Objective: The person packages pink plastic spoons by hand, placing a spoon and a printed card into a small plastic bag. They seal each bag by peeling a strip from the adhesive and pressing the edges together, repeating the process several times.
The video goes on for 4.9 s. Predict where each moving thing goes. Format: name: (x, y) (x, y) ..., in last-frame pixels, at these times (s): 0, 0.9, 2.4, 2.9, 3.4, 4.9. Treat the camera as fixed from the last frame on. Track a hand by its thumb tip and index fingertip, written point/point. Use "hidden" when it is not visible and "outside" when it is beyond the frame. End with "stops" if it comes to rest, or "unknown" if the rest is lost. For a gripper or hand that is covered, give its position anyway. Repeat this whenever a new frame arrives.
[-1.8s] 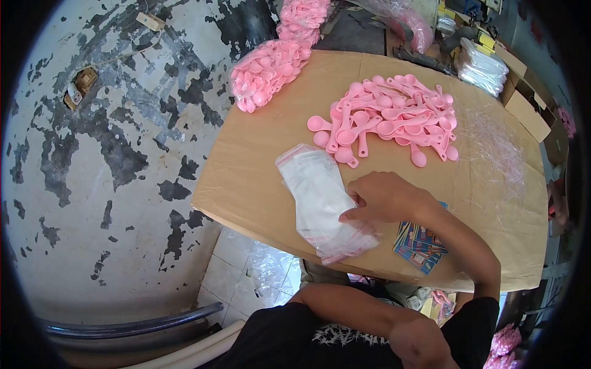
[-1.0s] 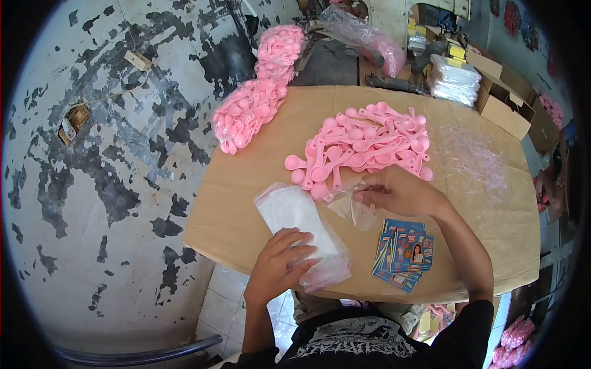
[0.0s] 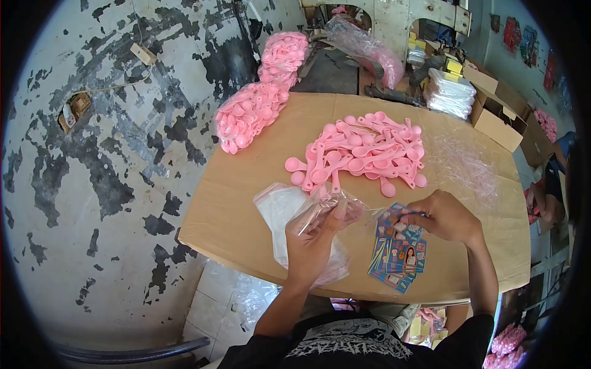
clear plastic bag: (328, 212) (319, 198) (331, 197) (305, 222) (313, 118) (416, 172)
blue printed card with yellow back: (397, 221) (383, 183) (327, 198) (276, 220) (283, 111) (408, 179)
left hand: (340, 211)/(343, 198) (320, 193)/(322, 181) (339, 202)/(338, 182) (323, 228)/(315, 195) (311, 115)/(305, 93) (389, 205)/(383, 145)
right hand: (409, 223)/(406, 218) (389, 190)/(384, 183) (346, 212)/(341, 205) (336, 228)/(329, 218) (387, 155)/(389, 150) (443, 161)/(442, 161)

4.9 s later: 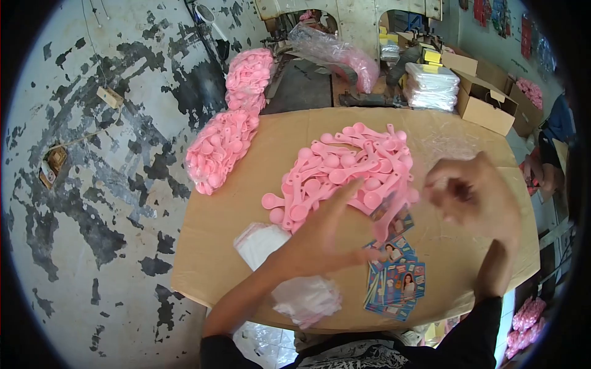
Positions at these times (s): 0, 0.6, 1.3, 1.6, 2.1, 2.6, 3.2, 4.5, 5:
clear plastic bag: (402, 211) (368, 231) (363, 239) (361, 242) (362, 234) (359, 224) (354, 212) (352, 231) (352, 225)
blue printed card with yellow back: (392, 222) (366, 250) (361, 257) (358, 259) (360, 251) (357, 236) (355, 227) (351, 234) (351, 230)
pink plastic spoon: (388, 220) (377, 216) (376, 226) (375, 231) (374, 217) (368, 208) (361, 198) (365, 208) (367, 202)
thin adhesive backing strip: hidden hidden hidden (359, 202) (434, 172) hidden hidden hidden hidden
left hand: (373, 250)/(360, 179) (369, 237)/(386, 233) (353, 209)/(359, 194) (354, 214)/(363, 206) (346, 204)/(360, 192) (347, 193)/(360, 196) (339, 189)/(351, 190) (343, 212)/(344, 210) (345, 225)/(335, 212)
right hand: (434, 193)/(434, 192) (379, 188)/(376, 182) (368, 196)/(367, 187) (366, 209)/(367, 198) (437, 159)/(430, 158) (404, 180)/(392, 174) (365, 196)/(359, 194) (388, 210)/(376, 214) (368, 215)/(364, 195)

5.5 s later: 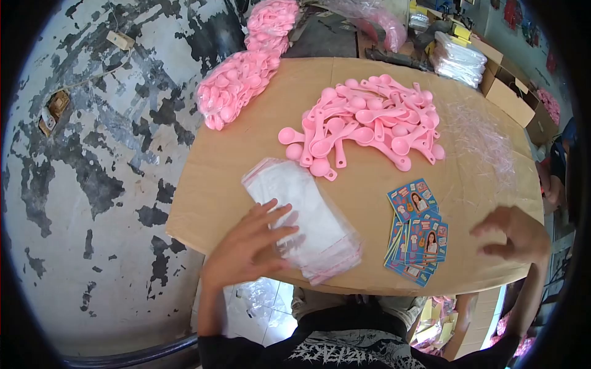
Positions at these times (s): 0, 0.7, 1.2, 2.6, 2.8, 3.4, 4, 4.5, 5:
clear plastic bag: (303, 220) (367, 174) (377, 131) (360, 141) (359, 139) (327, 109) (328, 117) (330, 114) (351, 129)
blue printed card with yellow back: (413, 200) (413, 200) (408, 199) (368, 150) (363, 147) (308, 111) (313, 117) (311, 115) (338, 133)
pink plastic spoon: hidden hidden hidden hidden hidden hidden (391, 112) (396, 112) (386, 132)
left hand: (289, 264)/(296, 232) (314, 283)/(319, 234) (375, 118)/(384, 117) (382, 138)/(380, 123) (359, 117)/(357, 101) (333, 111)/(325, 83) (339, 117)/(330, 92) (332, 110)/(324, 86) (354, 133)/(355, 109)
right hand: (483, 247)/(478, 234) (383, 181)/(381, 182) (424, 199)/(417, 180) (386, 149)/(375, 147) (382, 145)/(376, 151) (396, 123)/(388, 118) (391, 124)/(388, 109) (399, 120)/(401, 108) (399, 134)/(390, 125)

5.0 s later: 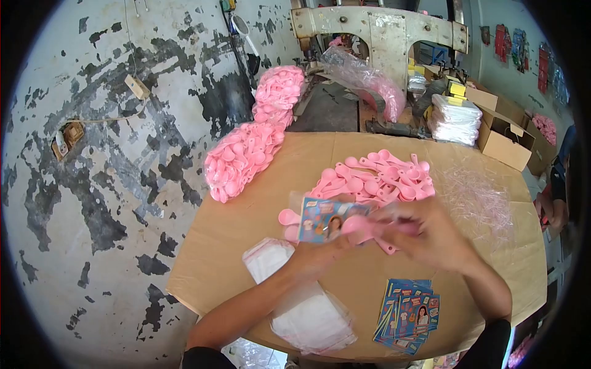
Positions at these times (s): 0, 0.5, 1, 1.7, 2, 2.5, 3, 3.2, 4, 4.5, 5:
clear plastic bag: (344, 221) (413, 246) (421, 243) (365, 218) (375, 260) (371, 249) (364, 251) (362, 255) (369, 269) (366, 252) (368, 265)
blue printed card with yellow back: (332, 221) (403, 251) (415, 245) (373, 238) (376, 273) (369, 265) (362, 264) (360, 269) (365, 282) (362, 270) (364, 277)
pink plastic spoon: (374, 228) (402, 258) (417, 257) (353, 216) (357, 224) (364, 237) (359, 235) (359, 239) (368, 252) (364, 242) (366, 247)
left hand: (346, 227)/(349, 201) (379, 264)/(374, 201) (404, 277)/(410, 246) (388, 242)/(388, 220) (377, 236)/(382, 229) (358, 212)/(373, 208) (355, 218)/(360, 201) (360, 221)/(365, 204) (370, 236)/(375, 216) (363, 220)/(373, 201) (368, 223)/(374, 204)
right hand: (386, 230)/(378, 220) (461, 226)/(461, 221) (438, 254)/(432, 219) (415, 151)/(413, 125) (379, 221)/(371, 207) (375, 206)/(376, 203) (370, 209)/(371, 198) (372, 211)/(372, 199) (384, 223)/(384, 211) (408, 180)/(410, 177) (387, 226)/(388, 211)

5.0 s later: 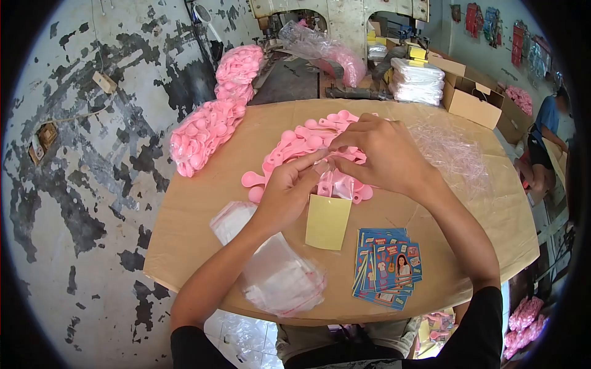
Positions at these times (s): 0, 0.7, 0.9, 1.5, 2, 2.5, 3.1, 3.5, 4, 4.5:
clear plastic bag: (330, 208) (329, 196) (323, 192) (330, 190) (337, 190) (336, 199) (334, 200) (422, 221) hidden hidden
blue printed card with yellow back: (328, 222) (329, 215) (323, 207) (330, 200) (338, 204) (336, 203) (334, 205) (423, 228) hidden hidden
pink plastic spoon: (325, 189) (322, 182) (315, 172) (324, 168) (329, 174) (327, 174) (328, 173) hidden hidden hidden
thin adhesive backing strip: (332, 155) (351, 132) (485, 131) hidden hidden hidden hidden hidden hidden hidden
clear plastic bag: hidden hidden hidden hidden hidden hidden (271, 263) (271, 263) (272, 260) (347, 226)
left hand: (322, 163)/(328, 148) (317, 160)/(328, 142) (301, 148)/(318, 142) (311, 155)/(326, 153) (318, 161)/(331, 162) (317, 173)/(331, 170) (329, 193)/(314, 183) (268, 217)/(273, 184) (271, 298)/(273, 273) (277, 308)/(277, 280)
right hand: (342, 164)/(342, 150) (367, 101)/(362, 101) (459, 111)/(454, 119) (332, 181)/(328, 168) (350, 173)/(337, 163) (360, 174)/(346, 167) (377, 157)/(359, 149) (431, 200)/(413, 173) (300, 266)/(311, 260) (367, 206)/(360, 213)

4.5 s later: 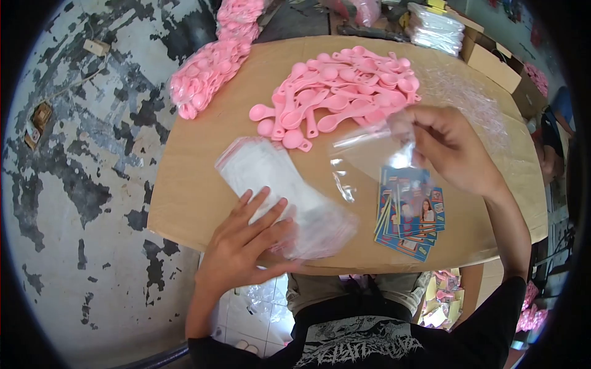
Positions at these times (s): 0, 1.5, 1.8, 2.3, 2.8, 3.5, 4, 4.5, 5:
clear plastic bag: (374, 157) (292, 97) (295, 102) (306, 99) (328, 113) (323, 103) stops
blue printed card with yellow back: (423, 208) (365, 114) (360, 115) (352, 110) (339, 116) (333, 106) (295, 106) stops
pink plastic spoon: hidden hidden hidden hidden hidden hidden hidden (400, 109) (367, 102)
left hand: (292, 255)/(292, 222) (299, 76)/(311, 85) (305, 79)/(312, 82) (335, 88)/(323, 75) (350, 113)/(348, 100) (336, 90)/(344, 76) (339, 112)/(326, 78) (336, 103)/(320, 79) (330, 103)/(319, 85)
right hand: (400, 132)/(391, 141) (370, 97)/(363, 100) (368, 103)/(359, 103) (364, 106)/(356, 103) (359, 121)/(348, 113) (358, 107)/(354, 117) (399, 76)/(376, 109) (406, 116)/(401, 104) (397, 107)/(391, 106)

